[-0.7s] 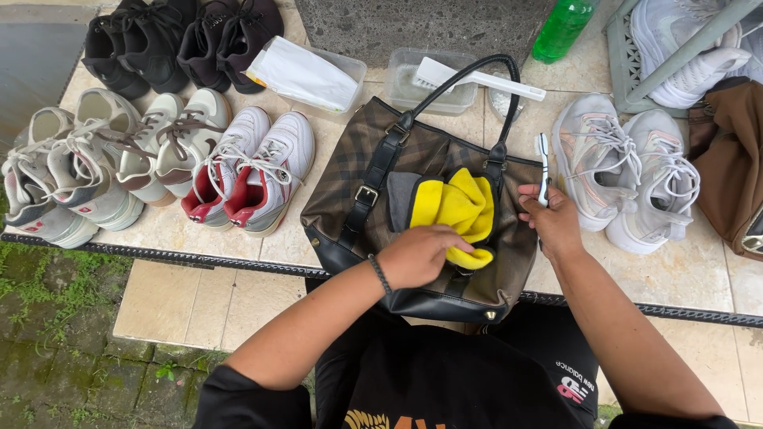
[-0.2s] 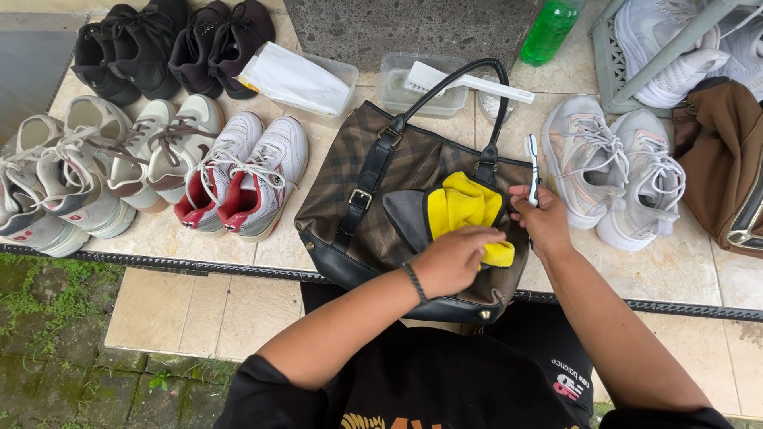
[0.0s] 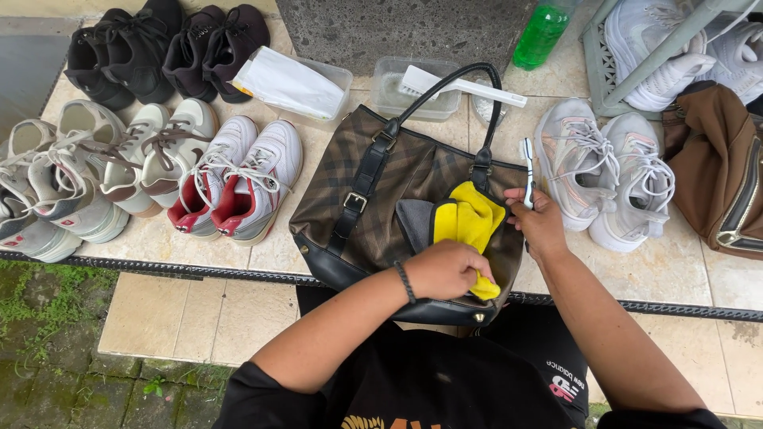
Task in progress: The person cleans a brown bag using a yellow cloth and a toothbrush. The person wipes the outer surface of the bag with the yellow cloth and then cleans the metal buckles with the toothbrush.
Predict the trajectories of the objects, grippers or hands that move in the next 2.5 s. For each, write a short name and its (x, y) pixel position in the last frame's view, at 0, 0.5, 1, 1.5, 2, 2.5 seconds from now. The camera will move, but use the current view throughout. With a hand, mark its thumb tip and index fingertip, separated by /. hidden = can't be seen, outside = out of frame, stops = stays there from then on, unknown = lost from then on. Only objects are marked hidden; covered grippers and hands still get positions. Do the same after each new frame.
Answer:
yellow and grey cloth: (463, 229) (444, 234) (411, 195) (413, 189) (402, 200) (415, 214)
white and black toothbrush: (528, 179) (531, 180) (531, 178) (460, 224) (433, 251) (488, 185)
left hand: (475, 271)/(494, 274) (426, 253)/(440, 248) (404, 229)/(414, 225) (397, 225)/(404, 219) (367, 227)/(370, 223) (407, 249)/(408, 246)
right hand: (511, 203)/(509, 196) (512, 204)/(510, 198) (512, 204)/(510, 196) (463, 268)/(477, 252) (454, 286)/(453, 270) (481, 236)/(493, 221)

